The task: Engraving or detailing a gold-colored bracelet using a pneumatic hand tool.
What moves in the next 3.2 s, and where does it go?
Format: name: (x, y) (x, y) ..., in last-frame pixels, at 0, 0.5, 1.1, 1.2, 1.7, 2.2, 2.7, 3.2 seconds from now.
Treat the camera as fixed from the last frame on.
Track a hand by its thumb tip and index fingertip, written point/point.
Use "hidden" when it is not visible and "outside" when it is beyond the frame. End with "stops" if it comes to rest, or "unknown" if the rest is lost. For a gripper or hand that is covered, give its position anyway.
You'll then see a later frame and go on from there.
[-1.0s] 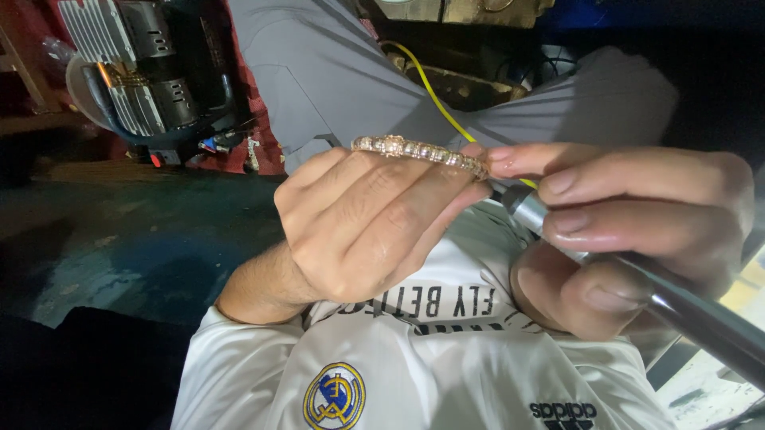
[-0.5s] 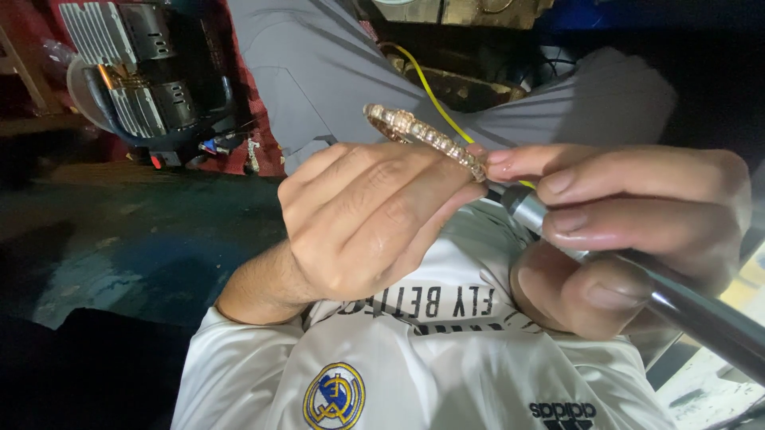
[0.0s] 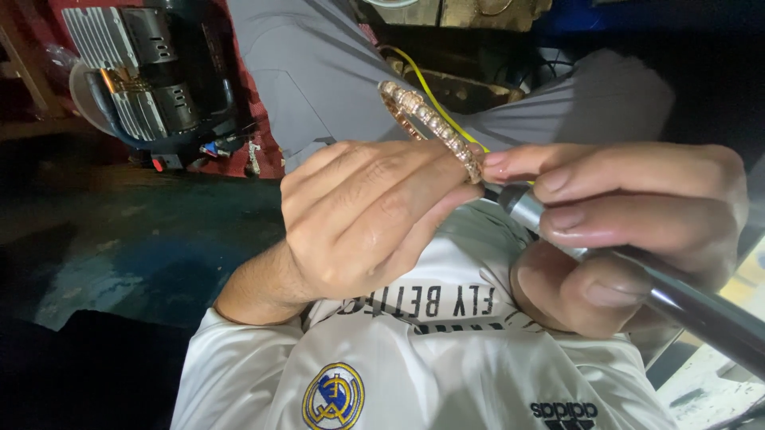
gold beaded bracelet: (433, 128) (440, 121) (456, 125) (461, 123) (459, 130) (468, 127) (446, 122) (448, 116)
silver pneumatic engraving tool: (651, 284) (660, 297) (677, 318) (677, 316) (755, 360) (751, 376) (716, 347) (754, 372)
left hand: (476, 183)/(467, 168) (476, 184)/(462, 165) (477, 195)/(468, 169) (474, 193)/(469, 173) (471, 199)/(464, 173) (458, 199)/(454, 175) (459, 190)/(449, 162) (454, 183)/(448, 138)
right hand: (616, 275)/(573, 211) (623, 285)/(563, 214) (631, 301)/(558, 218) (628, 298)/(558, 220) (641, 318)/(549, 232) (692, 359)/(587, 243) (635, 327)/(589, 239) (676, 358)/(599, 244)

